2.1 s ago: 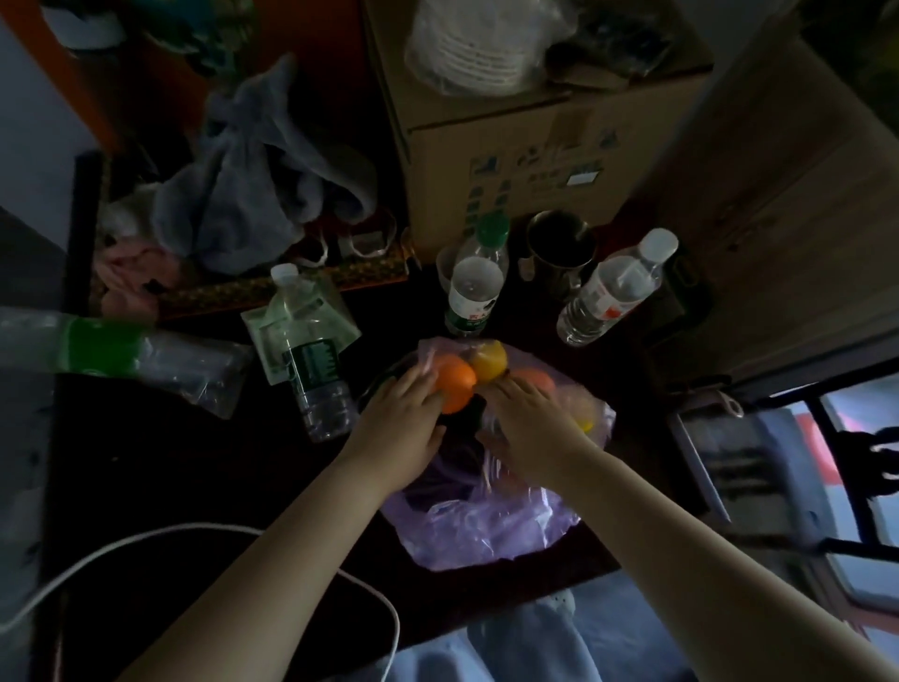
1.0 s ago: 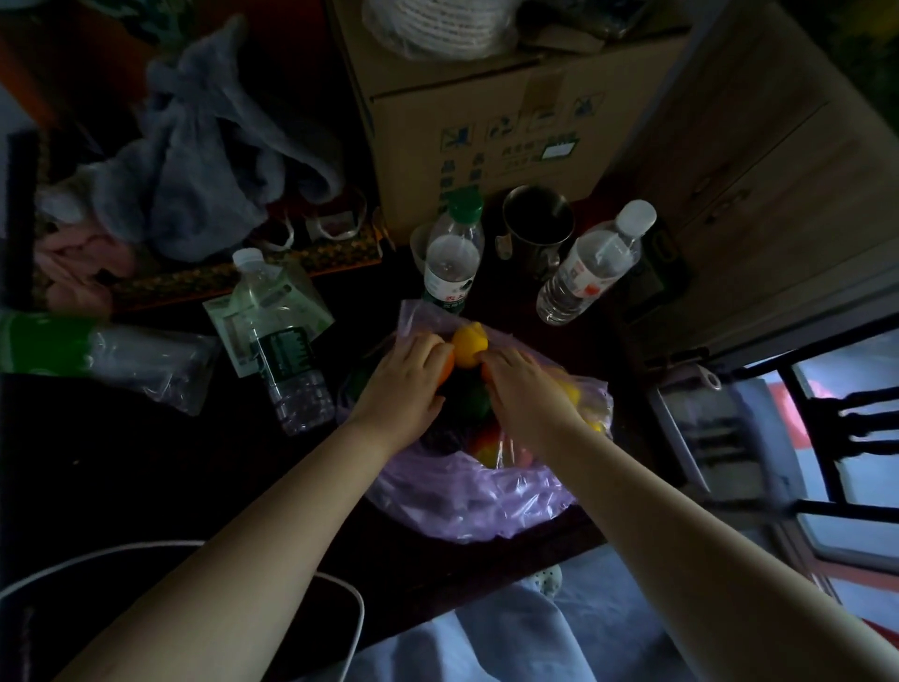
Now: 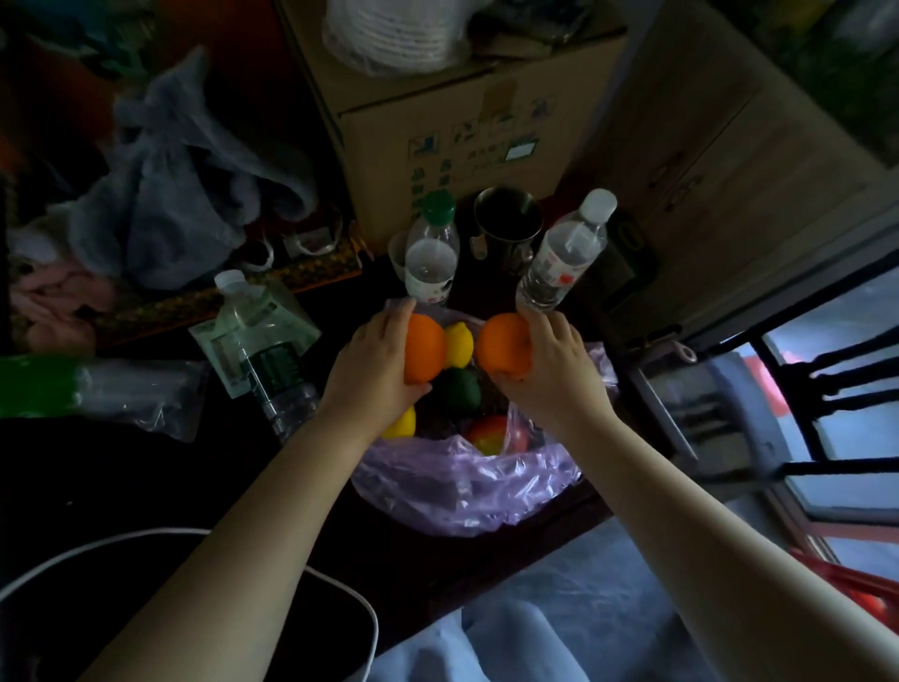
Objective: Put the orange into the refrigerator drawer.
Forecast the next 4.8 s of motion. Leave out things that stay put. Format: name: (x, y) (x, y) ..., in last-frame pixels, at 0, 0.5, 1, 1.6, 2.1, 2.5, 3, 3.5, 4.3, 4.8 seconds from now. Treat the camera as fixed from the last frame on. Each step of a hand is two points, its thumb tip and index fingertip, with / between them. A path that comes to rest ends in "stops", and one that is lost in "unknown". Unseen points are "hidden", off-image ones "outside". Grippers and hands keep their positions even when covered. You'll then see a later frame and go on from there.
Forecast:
orange: (420, 347) (513, 503) hidden hidden hidden hidden hidden hidden hidden hidden
orange: (504, 346) (644, 524) hidden hidden hidden hidden hidden hidden hidden hidden
left hand: (430, 385)/(408, 296) (540, 584)/(534, 434) unknown
right hand: (489, 366)/(521, 297) (594, 599)/(714, 479) unknown

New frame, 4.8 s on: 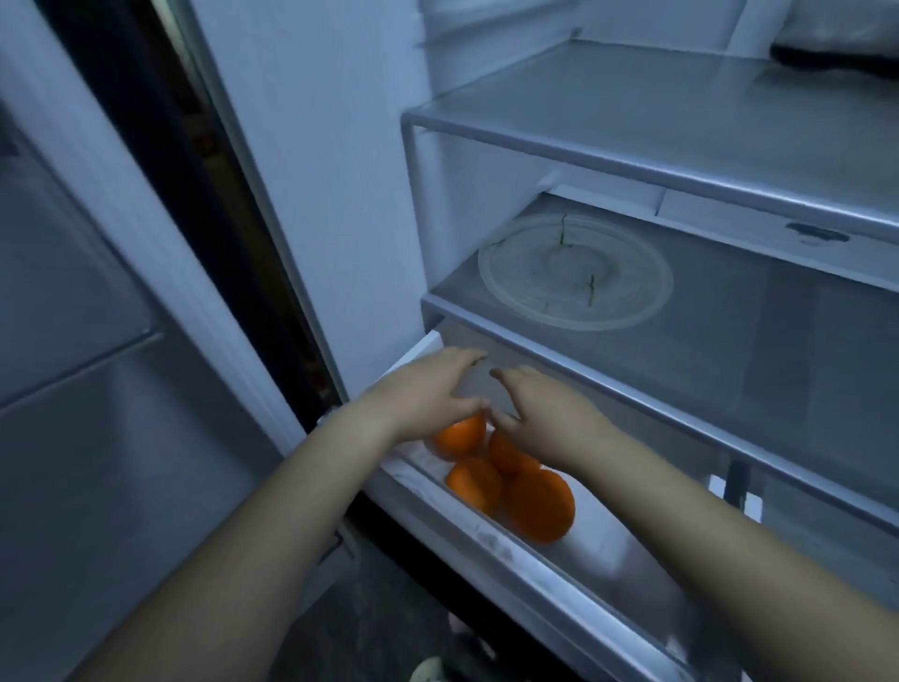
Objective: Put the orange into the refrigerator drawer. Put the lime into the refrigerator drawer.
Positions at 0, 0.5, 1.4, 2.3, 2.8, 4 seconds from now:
left hand: (489, 397)/(484, 347) (158, 671)/(143, 471) unknown
right hand: (482, 399)/(491, 363) (182, 537)/(179, 409) unknown

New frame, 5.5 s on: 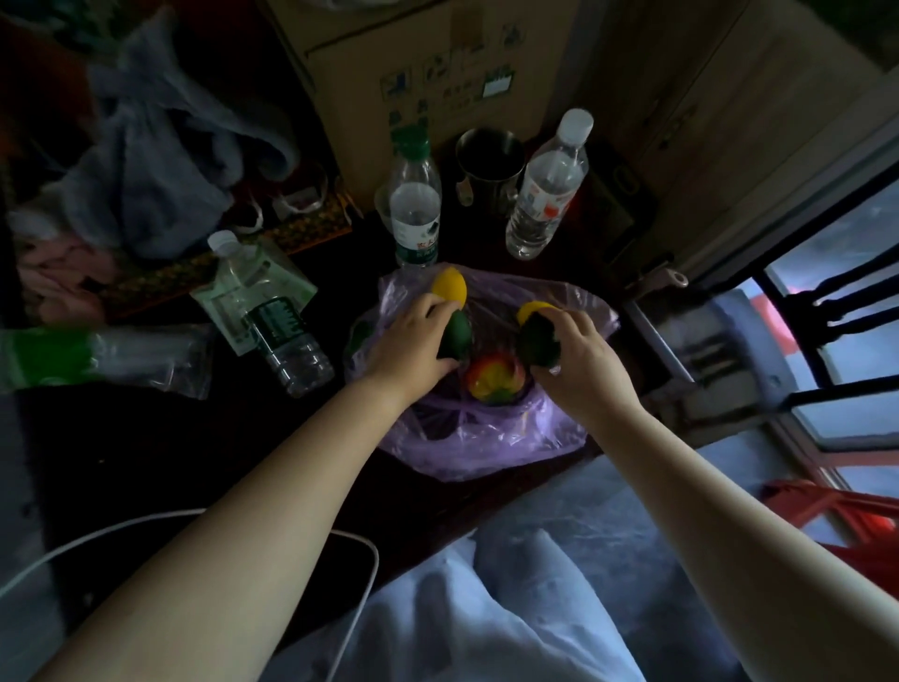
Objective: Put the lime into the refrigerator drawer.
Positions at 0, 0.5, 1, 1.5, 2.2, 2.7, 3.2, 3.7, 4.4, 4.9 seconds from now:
green lime: (454, 335) (734, 400) hidden hidden hidden hidden hidden hidden hidden hidden
green lime: (538, 340) (883, 429) hidden hidden hidden hidden hidden hidden hidden hidden
left hand: (458, 361)/(459, 300) (731, 459)/(805, 327) unknown
right hand: (534, 368)/(540, 306) (839, 476)/outside unknown

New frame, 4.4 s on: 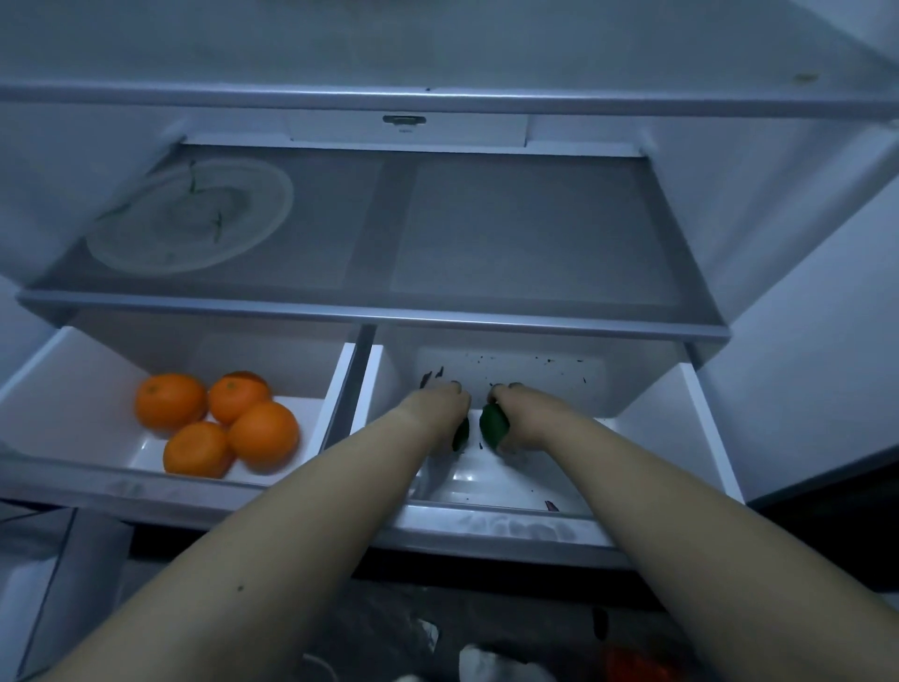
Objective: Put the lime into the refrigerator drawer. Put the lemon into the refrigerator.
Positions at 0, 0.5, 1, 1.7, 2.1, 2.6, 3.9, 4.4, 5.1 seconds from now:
left hand: (454, 440)/(460, 405) (462, 401)/(454, 365) (232, 506)/(181, 413) unknown
right hand: (503, 448)/(494, 405) (454, 399)/(457, 365) (248, 480)/(236, 402) unknown

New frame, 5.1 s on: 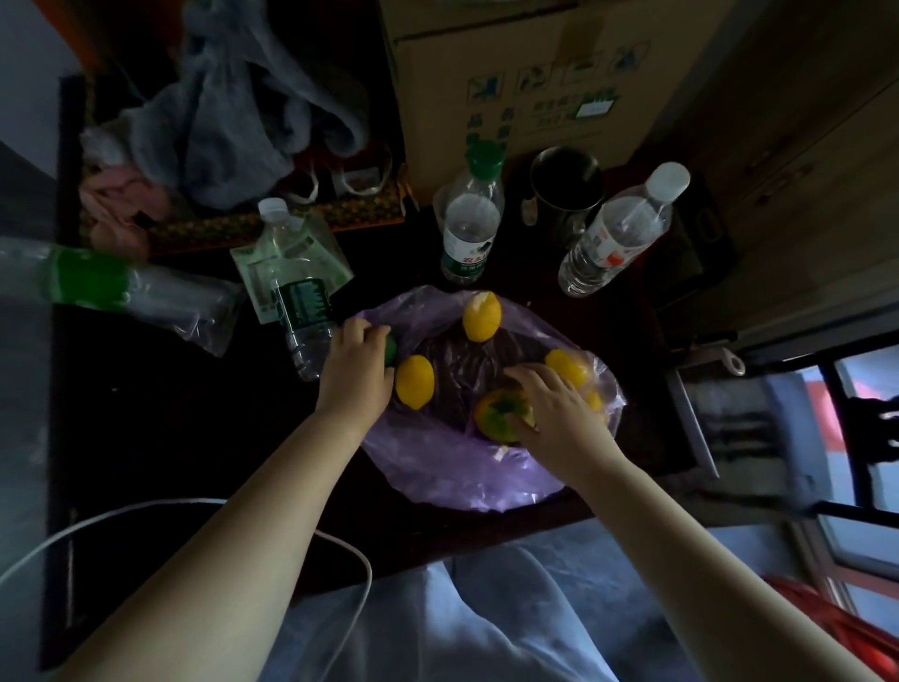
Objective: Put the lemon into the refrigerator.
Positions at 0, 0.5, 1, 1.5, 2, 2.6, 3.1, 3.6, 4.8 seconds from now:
green lime: (385, 350) (368, 367) (351, 404) (232, 503) hidden hidden hidden hidden hidden
yellow lemon: (414, 381) (414, 387) (425, 396) (375, 386) outside hidden hidden hidden hidden
left hand: (390, 371)/(381, 328) (380, 387)/(368, 336) (371, 420)/(346, 361) (279, 501)/(187, 445) unknown
right hand: (504, 411)/(506, 361) (415, 411)/(417, 346) (423, 420)/(412, 362) (374, 440)/(336, 351) unknown

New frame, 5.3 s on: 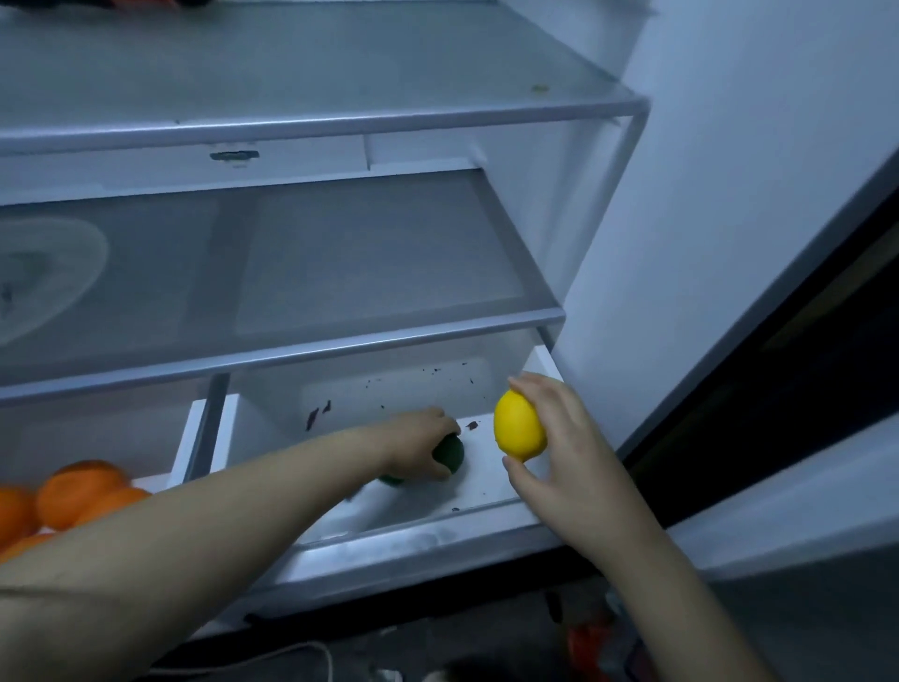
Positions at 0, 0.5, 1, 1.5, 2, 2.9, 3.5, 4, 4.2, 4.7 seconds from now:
green lime: (445, 453) (444, 466) (429, 473) (429, 473) (429, 473) hidden hidden hidden hidden hidden
yellow lemon: (518, 423) (520, 426) (521, 428) (462, 279) (462, 263) (482, 307) hidden hidden hidden hidden
left hand: (450, 469)/(457, 430) (449, 488)/(459, 427) (409, 446)/(412, 412) (386, 442)/(391, 423) (384, 446)/(392, 427) (347, 577)/(324, 519) unknown
right hand: (506, 454)/(505, 379) (505, 454)/(510, 382) (505, 454)/(510, 381) (464, 310)/(460, 242) (468, 296)/(473, 217) (445, 527)/(456, 517) unknown

